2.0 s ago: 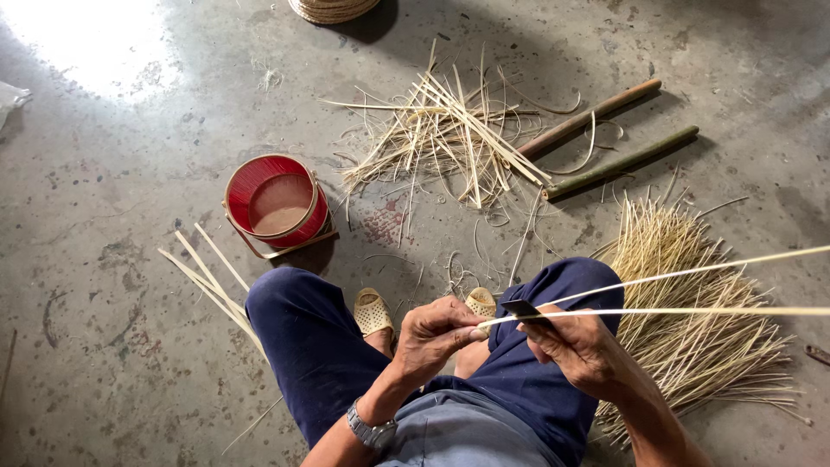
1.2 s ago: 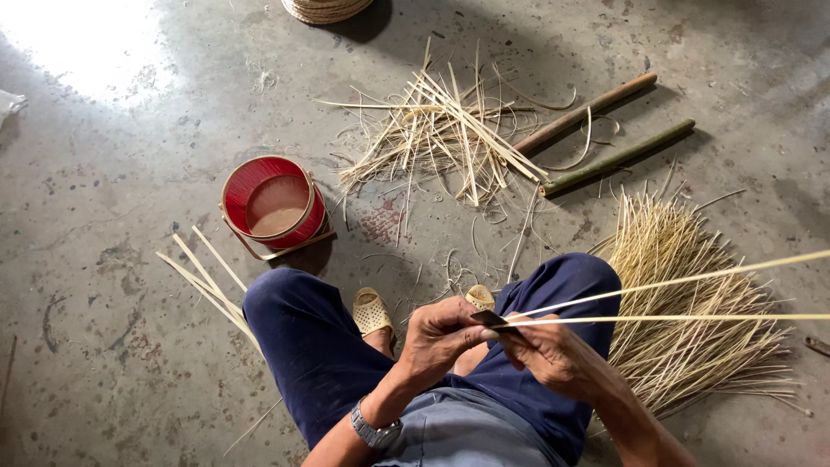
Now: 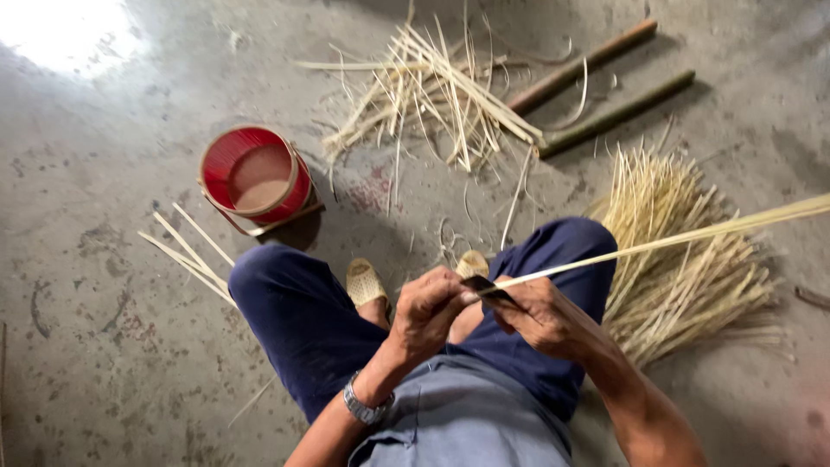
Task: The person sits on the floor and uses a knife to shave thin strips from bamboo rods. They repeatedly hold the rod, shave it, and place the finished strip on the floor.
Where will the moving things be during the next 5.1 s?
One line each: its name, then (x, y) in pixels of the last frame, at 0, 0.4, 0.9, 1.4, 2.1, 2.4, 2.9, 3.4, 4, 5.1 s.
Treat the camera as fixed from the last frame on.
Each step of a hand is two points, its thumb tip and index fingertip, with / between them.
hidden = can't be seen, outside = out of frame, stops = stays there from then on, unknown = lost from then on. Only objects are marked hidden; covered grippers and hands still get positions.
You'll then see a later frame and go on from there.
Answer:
dark-bladed knife: (486, 289) (492, 284) (483, 287) (470, 291) (475, 290) (468, 293) (465, 295) (458, 299) (451, 347) (523, 304)
thin pale bamboo strip: (610, 256) (596, 242) (587, 263) (593, 315) (600, 281) (600, 272) (593, 282) (585, 299) (509, 272) (444, 211)
left hand: (473, 297)/(471, 293) (456, 308)/(453, 283) (454, 309)/(454, 301) (452, 311)/(454, 300) (445, 316)/(449, 305) (447, 317)/(451, 308) (444, 317)/(452, 311) (442, 319)/(447, 309) (489, 289)/(512, 287) (445, 204)/(454, 206)
right hand: (492, 303)/(484, 304) (496, 300)/(489, 302) (491, 306)/(480, 302) (476, 307)/(465, 303) (478, 305)/(462, 299) (473, 310)/(458, 303) (472, 310)/(465, 314) (464, 313)/(458, 312) (469, 358)/(459, 365) (503, 319)/(495, 319)

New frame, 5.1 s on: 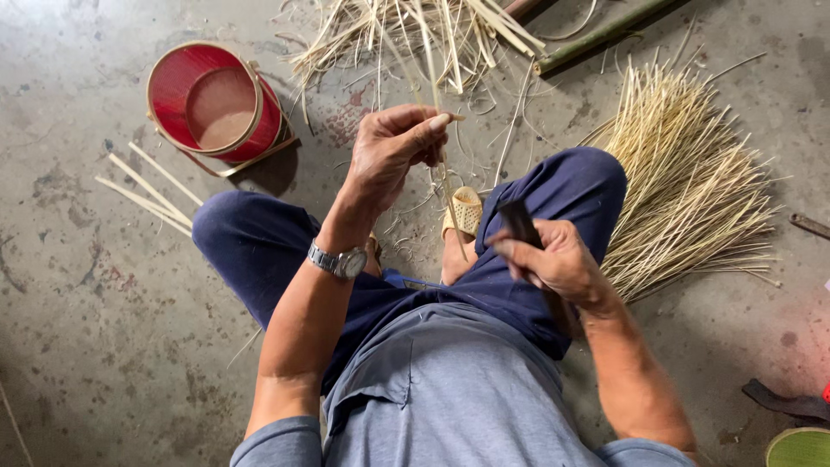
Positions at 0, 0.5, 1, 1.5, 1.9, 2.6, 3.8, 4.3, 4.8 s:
dark-bladed knife: (527, 236) (501, 233) (573, 268) (635, 290) (633, 270) (618, 265) (511, 191) (493, 186) (476, 182)
thin pale bamboo strip: (438, 130) (435, 112) (439, 150) (487, 157) (688, 95) hidden hidden hidden hidden
flat bamboo strip: (153, 193) (153, 193) (153, 193) (153, 193) (153, 193) (153, 193) (153, 193) (144, 265) (159, 257)
left hand: (439, 121)/(450, 123) (447, 129)/(454, 125) (350, 47)/(364, 35) outside outside (247, 186)/(234, 167) (293, 283)/(280, 295) (272, 294)/(259, 303) (279, 300)/(270, 309)
right hand: (503, 252)/(494, 252) (466, 235)/(459, 236) (557, 282)/(563, 275) (615, 297)/(621, 295) (608, 261)/(608, 263) (597, 248)/(608, 260) (504, 200)/(489, 198) (481, 199)/(460, 195) (458, 192)/(441, 189)

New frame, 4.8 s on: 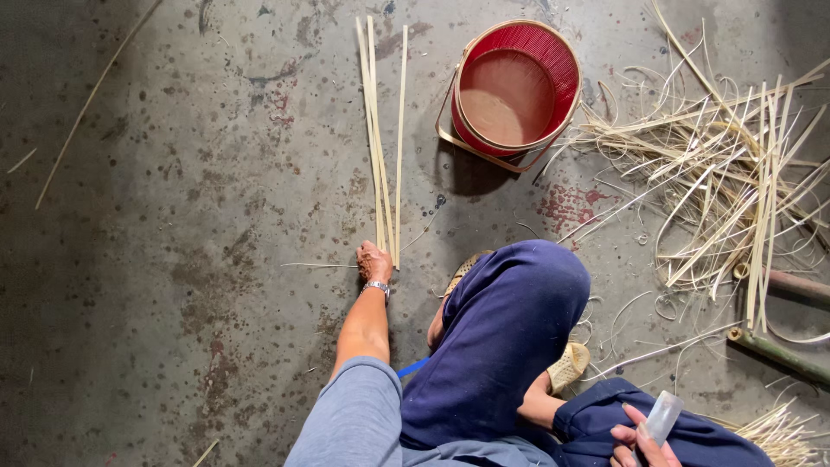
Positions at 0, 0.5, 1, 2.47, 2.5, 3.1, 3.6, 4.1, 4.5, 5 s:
dark-bladed knife: (660, 420) (652, 415) (655, 430) outside outside outside outside outside outside outside
flat bamboo strip: (377, 140) (381, 139) (392, 161) (813, 383) (800, 368) outside outside outside outside outside
left hand: (381, 242)/(367, 239) (389, 239)/(392, 239) (399, 255)/(402, 260) outside outside outside outside outside outside outside
right hand: (635, 404)/(617, 372) (630, 402)/(611, 374) (639, 426)/(621, 400) outside/(643, 454) outside/(635, 451) outside outside outside outside outside

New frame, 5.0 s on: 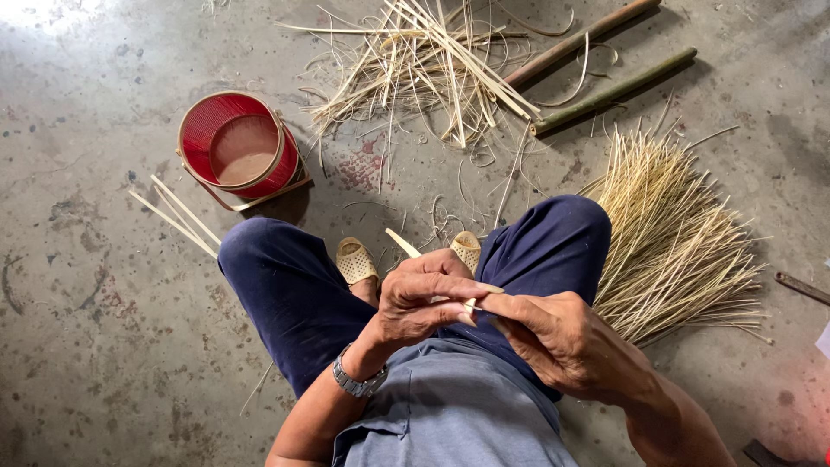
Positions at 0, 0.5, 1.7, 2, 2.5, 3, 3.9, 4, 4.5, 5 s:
dark-bladed knife: (489, 310) (487, 320) (520, 317) (499, 299) (519, 284) (502, 283) (486, 280) (490, 279) (503, 273) (504, 270)
flat bamboo strip: (421, 259) (415, 261) (484, 302) (481, 294) (528, 290) (564, 283) (602, 273) (603, 269) (633, 260) (635, 229)
left hand: (473, 322)/(484, 287) (467, 326)/(483, 294) (478, 316)/(490, 291) (484, 313)/(502, 279) (468, 305)/(480, 287) (473, 307)/(484, 269) (481, 302)/(489, 271) (475, 305)/(480, 266) (453, 296)/(459, 272) (461, 299)/(460, 257)
right hand: (496, 329)/(484, 302) (501, 341)/(481, 311) (518, 326)/(514, 314) (516, 320)/(501, 304) (528, 315)/(513, 296) (513, 308)/(500, 290) (502, 306)/(483, 291) (508, 304)/(492, 292) (507, 298)/(501, 283) (508, 295)/(501, 293)

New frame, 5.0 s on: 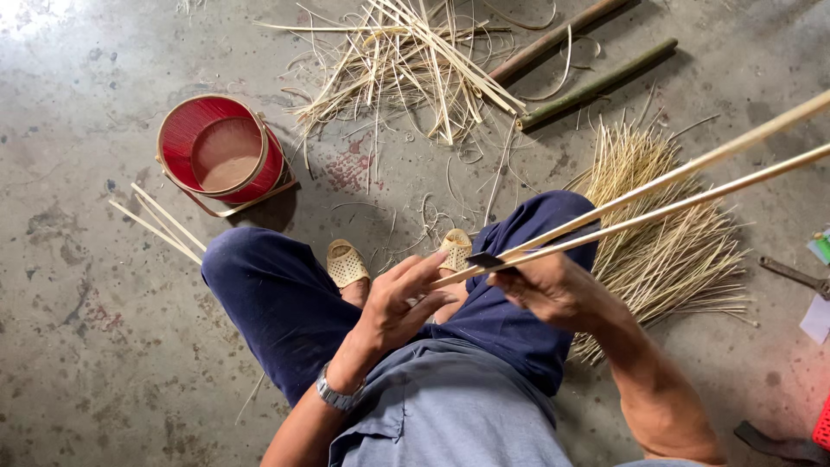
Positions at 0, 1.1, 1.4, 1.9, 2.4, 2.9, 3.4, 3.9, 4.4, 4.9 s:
dark-bladed knife: (489, 262) (486, 246) (449, 270) (446, 298) (439, 299) (431, 325) (506, 248) (467, 247) (481, 245) (453, 261)
flat bamboo strip: (616, 215) (614, 198) (615, 204) (530, 175) (520, 191) (467, 194) (400, 162) (395, 147) (422, 127) (376, 154)
left hand: (448, 294)/(444, 251) (438, 285)/(439, 251) (448, 289)/(452, 267) (473, 256)/(489, 249) (463, 269)/(470, 266) (453, 230)/(461, 232) (403, 154)/(407, 152) (391, 161)/(396, 154) (392, 184)/(397, 182) (397, 191)/(404, 188)
right hand: (494, 286)/(487, 285) (494, 277)/(483, 272) (468, 295)/(451, 286) (466, 319)/(445, 304) (457, 322)/(443, 310) (453, 342)/(451, 333) (479, 253)/(469, 252) (438, 257)/(436, 257) (458, 261)/(459, 260) (434, 279)/(439, 286)

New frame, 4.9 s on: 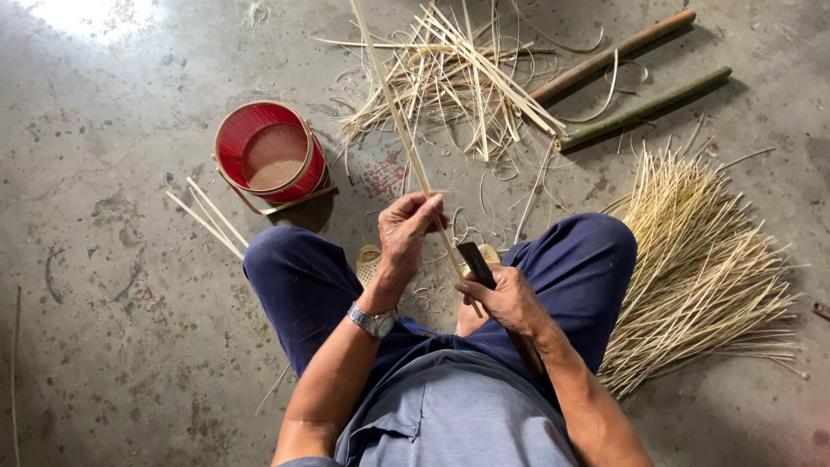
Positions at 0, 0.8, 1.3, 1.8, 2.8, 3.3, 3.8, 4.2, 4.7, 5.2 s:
dark-bladed knife: (480, 270) (536, 248) (526, 298) (528, 321) (515, 316) (543, 317) (550, 318) (523, 320) (560, 317) (531, 320)
flat bamboo strip: (415, 158) (374, 211) (426, 253) (426, 261) (484, 306) (494, 299) (509, 301) (536, 316) (575, 314) (601, 322)
thin split bamboo strip: (409, 149) (434, 177) stops
left hand: (432, 196)/(438, 194) (379, 109)/(381, 91) (509, 312)/(517, 281) (513, 322)/(519, 295) (502, 338)/(520, 298) (491, 310)/(496, 285) (480, 309)/(491, 281) (492, 318)/(499, 295) (470, 312)/(473, 283) (506, 327)/(513, 284)
right hand: (459, 285)/(463, 293) (529, 248)/(513, 249) (540, 314)/(535, 293) (531, 332)/(521, 311) (522, 336)/(524, 318) (535, 327)/(531, 310) (538, 317)/(537, 309) (528, 326)/(522, 315) (548, 322)/(548, 314) (522, 325)/(529, 322)

